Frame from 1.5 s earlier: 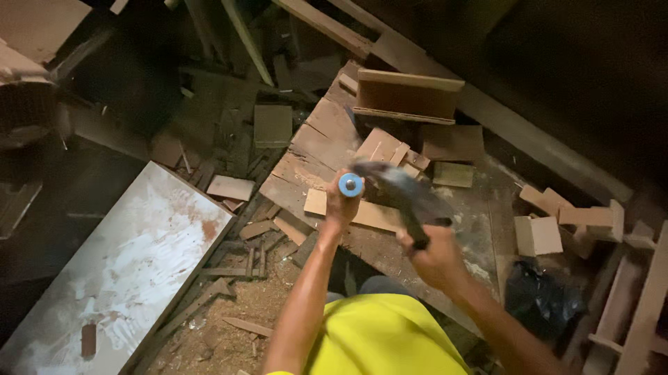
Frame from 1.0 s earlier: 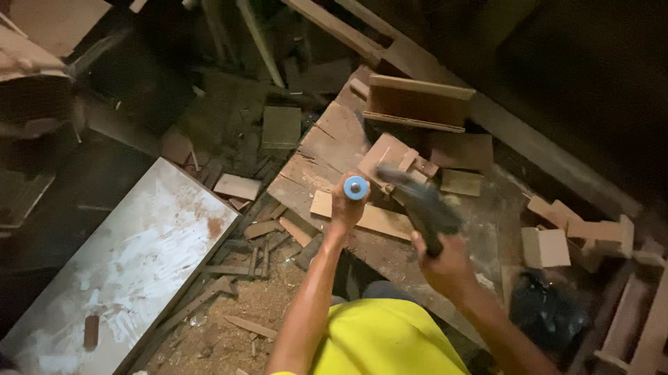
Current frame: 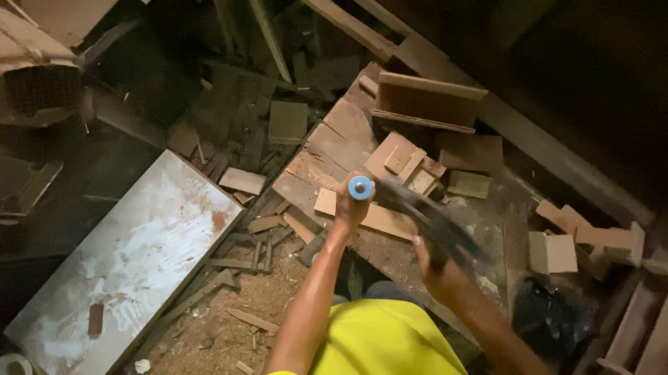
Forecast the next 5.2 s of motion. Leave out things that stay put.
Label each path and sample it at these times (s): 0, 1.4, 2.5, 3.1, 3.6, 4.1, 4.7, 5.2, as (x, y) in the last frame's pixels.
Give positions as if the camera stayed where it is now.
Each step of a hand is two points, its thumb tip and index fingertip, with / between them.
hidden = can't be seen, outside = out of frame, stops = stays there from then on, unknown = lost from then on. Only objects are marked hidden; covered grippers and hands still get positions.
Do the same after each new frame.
black claw hammer: (433, 229) (401, 227) (401, 226) (410, 237) (402, 257) stops
blue-handled chisel: (360, 190) (351, 187) hidden (334, 186) (304, 187) (341, 195) stops
left hand: (373, 184)/(367, 183) (368, 183)/(361, 189) (365, 187)/(365, 185) (355, 183)/(348, 186) (327, 178)/(320, 181) (364, 193)/(350, 202) (369, 188)/(352, 200) (367, 185)/(353, 197)
right hand: (410, 242)/(414, 256) (416, 264)/(418, 262) (418, 267)/(428, 273) (417, 269)/(422, 270) (412, 288)/(418, 293) stops

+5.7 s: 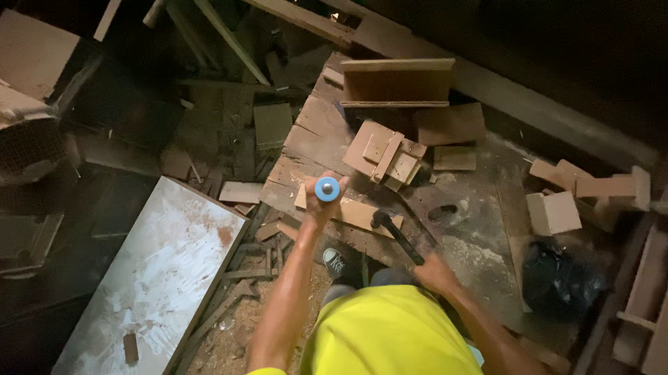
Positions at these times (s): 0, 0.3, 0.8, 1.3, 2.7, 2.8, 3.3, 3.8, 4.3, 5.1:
black claw hammer: (404, 242) (406, 206) (390, 218) (371, 219) (379, 204) (374, 211) (375, 208) (369, 219) (369, 204) (406, 214)
blue-handled chisel: (327, 191) (329, 189) (312, 183) (322, 178) (332, 187) (333, 181) (326, 182) (328, 184) (320, 193) (324, 191)
left hand: (346, 180)/(334, 193) (349, 178)/(336, 191) (331, 171)/(321, 185) (341, 173)/(335, 181) (346, 177)/(337, 189) (347, 177)/(338, 189) (345, 177)/(336, 187) (344, 178)/(337, 187) (336, 182)/(335, 181) (340, 178)/(330, 190)
right hand: (417, 268)/(421, 268) (412, 240)/(411, 237) (418, 247)/(418, 235) (404, 251)/(400, 240) (394, 239)/(392, 233) (397, 242)/(393, 225) (393, 243)/(392, 238) (397, 248)/(393, 236) (402, 237)/(397, 229) (402, 238)/(412, 244)

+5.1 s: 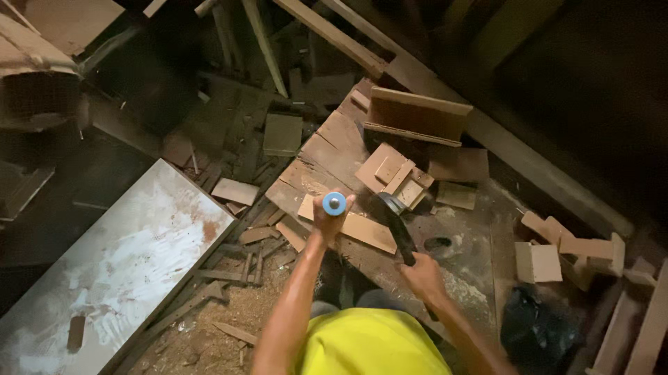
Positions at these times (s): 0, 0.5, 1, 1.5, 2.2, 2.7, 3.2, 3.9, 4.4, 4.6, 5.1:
black claw hammer: (405, 242) (391, 238) (386, 249) (406, 257) (400, 276) stops
blue-handled chisel: (334, 205) (328, 243) (337, 244) (298, 271) (372, 251) (370, 252) (366, 251) (367, 247) (366, 247) (363, 247) (368, 238)
light wooden plank: (350, 225) (349, 221) (342, 220) (338, 218) (338, 218) (342, 229) stops
left hand: (352, 196)/(340, 205) (340, 254)/(335, 259) (352, 253)/(347, 258) (309, 261)/(308, 265) (376, 301)/(387, 263) (323, 201)/(306, 188) stops
right hand: (399, 264)/(406, 271) (389, 252)/(402, 275) (385, 261)/(400, 275) (408, 272)/(419, 270) (384, 249)/(373, 257) (372, 264)/(377, 266) (371, 262)/(380, 257) (368, 257)/(378, 250) (366, 254)/(375, 255) (361, 252)/(365, 258) (366, 244)/(369, 249)

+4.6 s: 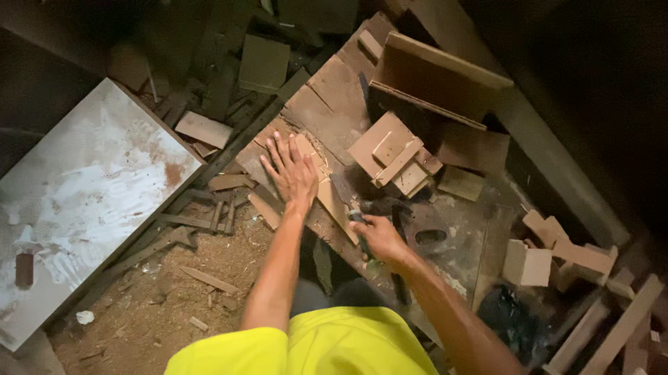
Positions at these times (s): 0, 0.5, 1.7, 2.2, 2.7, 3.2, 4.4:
blue-handled chisel: (355, 215) (364, 207) (358, 211) (362, 212) (364, 213) (374, 215) (360, 218)
right hand: (353, 223)/(355, 225) (361, 217)/(362, 217) (358, 213)/(354, 222) (362, 223)/(362, 223) (363, 226)/(375, 214) (376, 228)/(386, 212) (364, 233)/(372, 224)

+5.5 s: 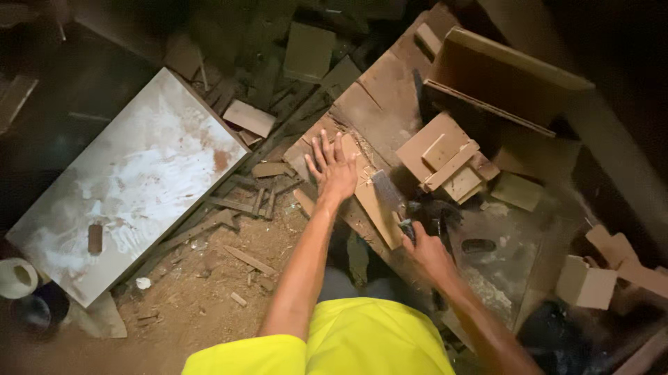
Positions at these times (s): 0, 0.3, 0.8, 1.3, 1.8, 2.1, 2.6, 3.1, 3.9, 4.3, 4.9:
blue-handled chisel: (403, 220) (407, 220) (395, 219) (407, 221) (413, 224) (415, 224) (430, 226) (417, 219) (418, 210) (444, 264) hidden
light wooden plank: (369, 193) (371, 194) (368, 191) (366, 191) (364, 191) (363, 187) (359, 186) (359, 189) (359, 187) (362, 185) (382, 207)
left hand: (353, 156)/(335, 132) (354, 157)/(336, 133) (352, 152)/(333, 130) (351, 153)/(333, 129) (350, 153)/(331, 129) (348, 152)/(330, 128) (346, 149)/(329, 126) (346, 150)/(328, 127) (348, 149)/(328, 125) (352, 154)/(331, 127) (359, 180)/(338, 159)
right hand: (403, 237)/(415, 226) (408, 234)/(417, 222) (392, 236)/(395, 222) (397, 231)/(402, 223) (400, 231)/(411, 223) (385, 232)/(391, 216) (387, 227)/(397, 218) (393, 228)/(401, 219) (380, 205)/(390, 196) (398, 229)/(410, 219) (387, 241)/(400, 210)

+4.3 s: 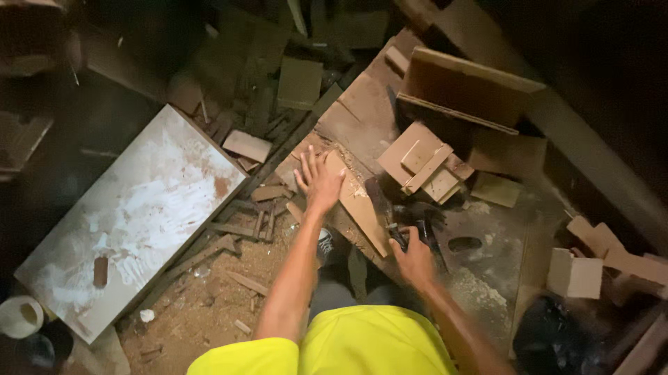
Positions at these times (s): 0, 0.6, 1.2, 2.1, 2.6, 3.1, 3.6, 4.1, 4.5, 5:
light wooden plank: (356, 203) (376, 221) (362, 218) (464, 357) (494, 362) (482, 337) (482, 330) (459, 306) (472, 255) (452, 239)
left hand: (344, 175)/(323, 152) (353, 198)/(333, 180) (323, 192)/(322, 195) (304, 358)/(316, 325) (298, 368)/(317, 325) (254, 314)/(279, 290) (262, 336)/(285, 305) (252, 319)/(280, 297) (274, 306)/(295, 277) (296, 294)/(311, 267)
right hand: (392, 240)/(403, 232) (381, 251)/(390, 220) (414, 232)/(420, 207) (459, 353)/(445, 356) (470, 370)/(481, 355) outside (488, 330)/(492, 321) (448, 306)/(457, 289) (447, 260)/(470, 250) (441, 238)/(450, 218)

